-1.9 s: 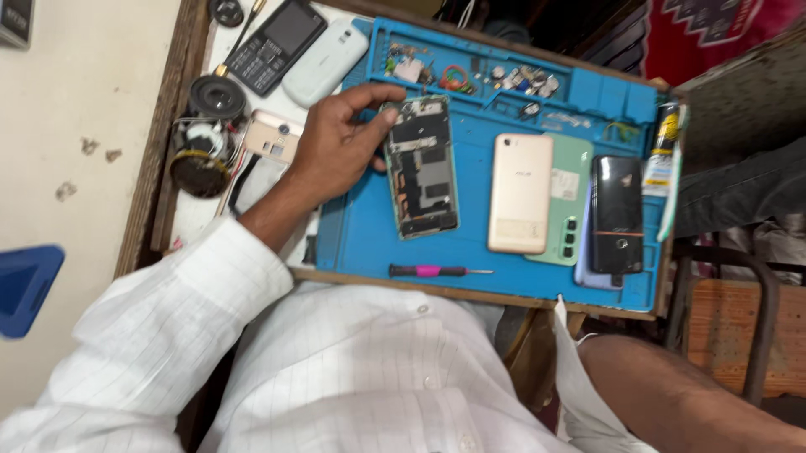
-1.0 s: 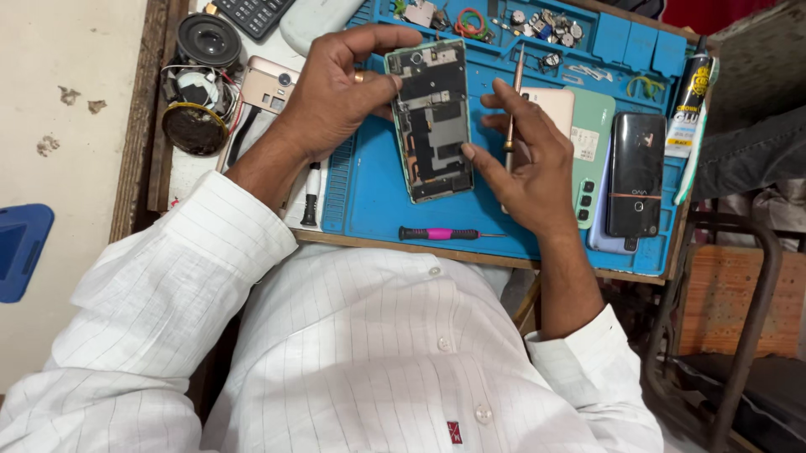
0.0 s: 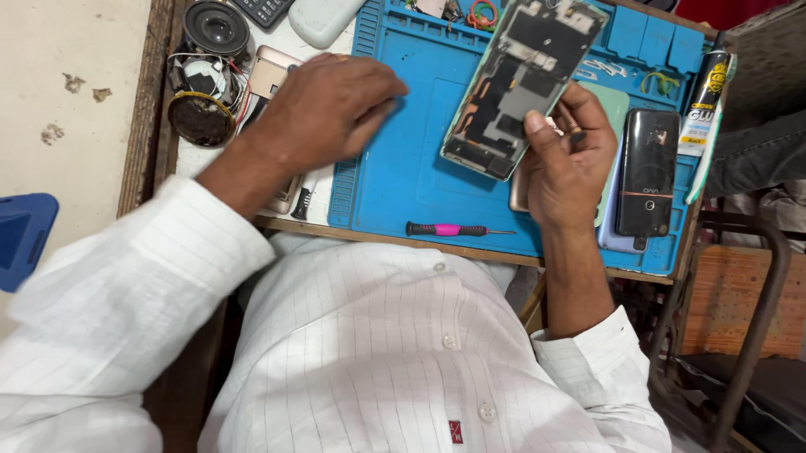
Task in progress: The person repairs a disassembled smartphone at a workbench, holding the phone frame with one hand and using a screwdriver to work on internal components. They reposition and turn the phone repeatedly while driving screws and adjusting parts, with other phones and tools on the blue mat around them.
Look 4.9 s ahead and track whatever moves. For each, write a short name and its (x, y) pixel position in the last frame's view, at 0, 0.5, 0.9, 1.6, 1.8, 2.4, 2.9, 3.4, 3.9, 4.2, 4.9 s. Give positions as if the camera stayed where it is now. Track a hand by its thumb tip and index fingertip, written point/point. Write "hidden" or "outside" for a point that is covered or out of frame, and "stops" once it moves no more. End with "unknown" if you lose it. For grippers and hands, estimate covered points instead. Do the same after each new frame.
opened smartphone with green frame: (524, 83) (548, 74) (547, 74) (543, 78) (539, 78) (514, 87) (506, 76) (512, 76) (483, 83) (472, 84) (446, 70)
rose-gold precision screwdriver: (565, 117) (584, 108) (584, 108) (582, 110) (577, 108) (558, 110) (538, 122) (543, 122) (511, 134) (517, 128) (535, 122)
left hand: (389, 105)/(402, 88) (334, 84)/(332, 74) (332, 107)/(332, 94) (363, 28)/(361, 19) (417, 51)/(418, 26) (472, 188)/(466, 49) (476, 176)/(458, 39) (472, 149)/(463, 44) (462, 95)/(451, 55) (457, 92)/(446, 63) (432, 81)/(426, 30)
right hand: (530, 119)/(542, 86) (554, 110)/(570, 75) (555, 109)/(571, 76) (552, 112)/(566, 77) (546, 113)/(560, 80) (527, 118)/(542, 82) (513, 135)/(513, 93) (514, 135)/(517, 94) (482, 149)/(488, 103) (486, 144)/(491, 98) (525, 126)/(518, 106)

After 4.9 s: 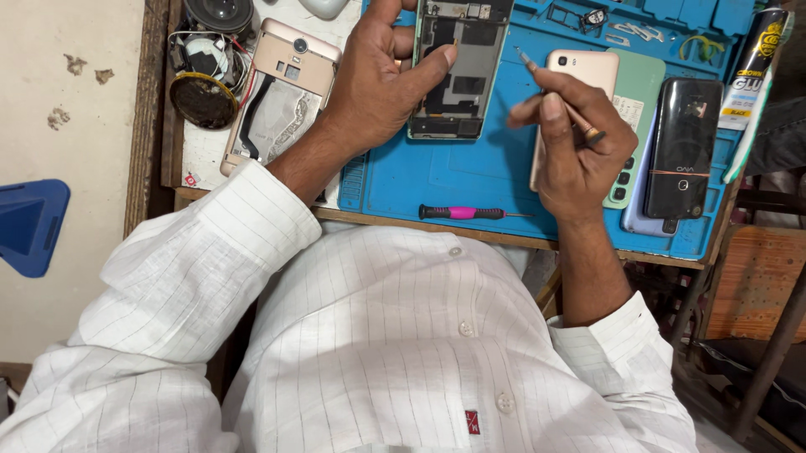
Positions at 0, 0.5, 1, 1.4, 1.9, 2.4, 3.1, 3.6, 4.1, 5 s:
opened smartphone with green frame: (462, 42) (460, 49) (459, 46) (453, 40) (455, 34) (454, 29) (456, 31) (455, 30) stops
rose-gold precision screwdriver: (559, 96) (534, 106) (553, 94) (519, 104) (503, 101) stops
left hand: (447, 53)/outside (448, 58)/outside (443, 54)/outside (437, 42)/outside (441, 37)/outside (440, 35)/outside (439, 42)/(436, 11) (442, 35)/(445, 25) (440, 27)/(449, 21) (439, 29)/(449, 15)
right hand: (548, 101)/(540, 79) (527, 115)/(528, 85) (538, 108)/(538, 79) (496, 117)/(501, 74) (469, 145)/(487, 74) (471, 141)/(491, 76) stops

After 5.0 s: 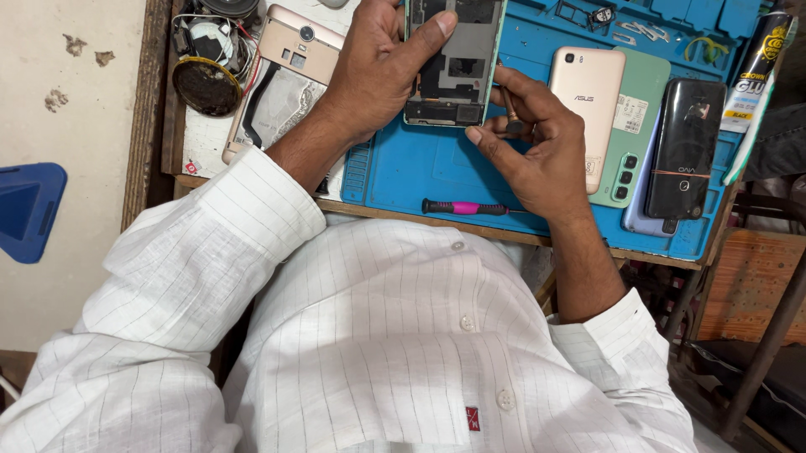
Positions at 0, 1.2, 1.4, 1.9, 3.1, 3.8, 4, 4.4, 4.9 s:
opened smartphone with green frame: (456, 21) (464, 25) (466, 30) (475, 29) (466, 70) (462, 71) (460, 69) (453, 86) (447, 100)
rose-gold precision screwdriver: (508, 99) (534, 101) (582, 80) (608, 77) (520, 117) (520, 116) (516, 113) (585, 78) (501, 121)
left hand: (446, 24)/(455, 10) (455, 31)/outside (447, 20)/(455, 24) outside/(445, 10) outside/(444, 26) outside/(442, 29) outside/(443, 32) outside/(446, 24) (416, 2)/(447, 42)
right hand: (474, 131)/(493, 71) (502, 119)/(511, 75) (551, 89)/(558, 51) (594, 72)/(616, 38) (514, 128)/(518, 111) (515, 124)/(517, 108) (514, 124)/(515, 107) (573, 98)/(565, 75) (477, 120)/(468, 109)

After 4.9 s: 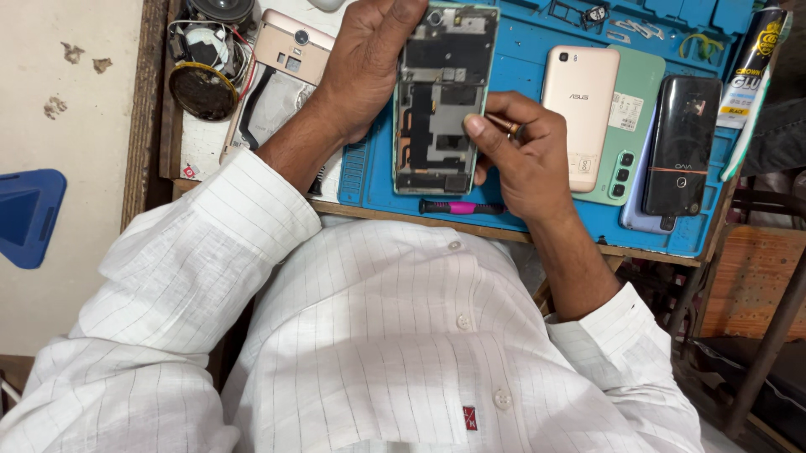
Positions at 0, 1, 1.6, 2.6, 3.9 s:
opened smartphone with green frame: (443, 101) (481, 54) (478, 55) (465, 57) (471, 70)
rose-gold precision screwdriver: (497, 121) (532, 101) (527, 107) (507, 115) (520, 105)
left hand: (410, 4)/(442, 43) (428, 8)/(447, 52) (425, 8)/(443, 54) (419, 4)/(443, 41) (430, 19)/(446, 51)
right hand: (473, 120)/(464, 109) (520, 97)/(496, 89) (506, 102)/(491, 87) (489, 130)/(481, 86) (496, 104)/(488, 87)

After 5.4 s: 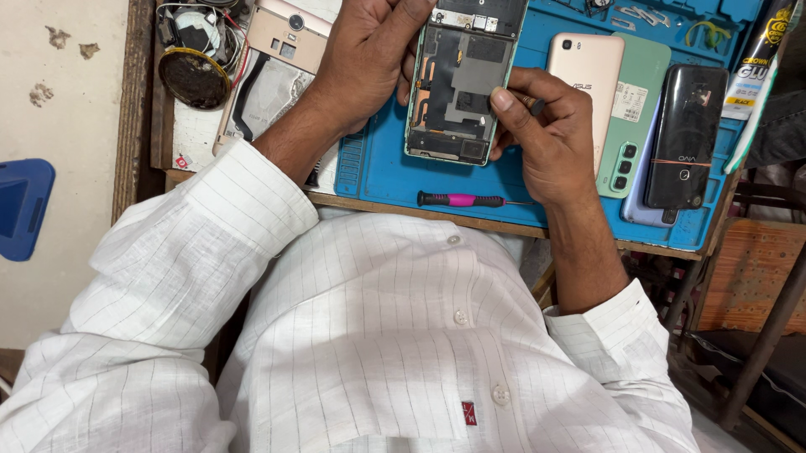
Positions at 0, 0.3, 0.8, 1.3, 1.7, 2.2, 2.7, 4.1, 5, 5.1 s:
opened smartphone with green frame: (466, 58) (469, 55) (474, 49) (482, 45) (482, 46) (464, 62) (460, 85) (468, 77) (451, 75) (450, 76)
rose-gold precision screwdriver: (520, 97) (525, 96) (531, 93) (539, 89) (538, 88) (524, 104) (531, 93) (549, 72) (528, 82) (528, 82)
left hand: outside/(441, 42) outside/(445, 40) outside/(440, 46) (441, 11)/(449, 35) (442, 16)/(447, 38) (443, 15)/(447, 25) (451, 34)/(462, 30) (435, 8)/(437, 44) (450, 31)/(447, 17) (450, 30)/(447, 16)
right hand: (500, 94)/(487, 82) (502, 92)/(488, 83) (510, 87)/(493, 76) (516, 83)/(501, 68) (512, 84)/(500, 67) (498, 98)/(487, 82) (501, 77)/(489, 69) (526, 56)/(498, 54) (505, 70)/(479, 65) (505, 71)/(476, 68)

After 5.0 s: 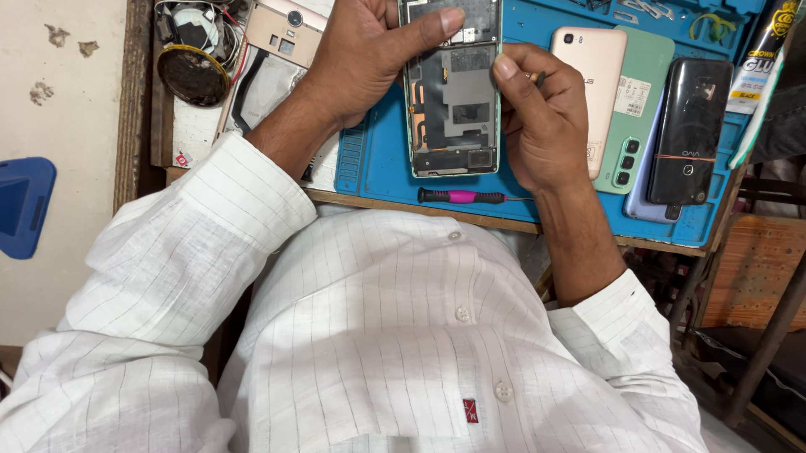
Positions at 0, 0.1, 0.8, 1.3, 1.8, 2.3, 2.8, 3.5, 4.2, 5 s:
opened smartphone with green frame: (451, 70) (449, 71) (436, 77) (438, 77) (439, 90) (440, 92) (440, 89) (439, 91) (437, 89) (439, 81)
rose-gold precision screwdriver: (529, 77) (529, 77) (559, 89) (503, 92) (507, 67) (544, 64) (513, 85) (504, 82) (508, 74) (499, 70)
left hand: (450, 25)/(446, 11) (450, 25)/(447, 10) (444, 29)/(440, 4) (445, 30)/(438, 0) (453, 42)/outside (454, 53)/(446, 7) (451, 55)/(445, 9) (453, 53)/(437, 30) (450, 50)/(443, 20) (453, 39)/(437, 31)
right hand: (505, 64)/(479, 60) (505, 65)/(476, 63) (554, 91)/(544, 66) (489, 100)/(492, 78) (497, 63)/(496, 71) (546, 57)/(530, 60) (508, 87)/(505, 76) (499, 86)/(499, 77) (511, 77)/(505, 68) (490, 70)/(490, 67)

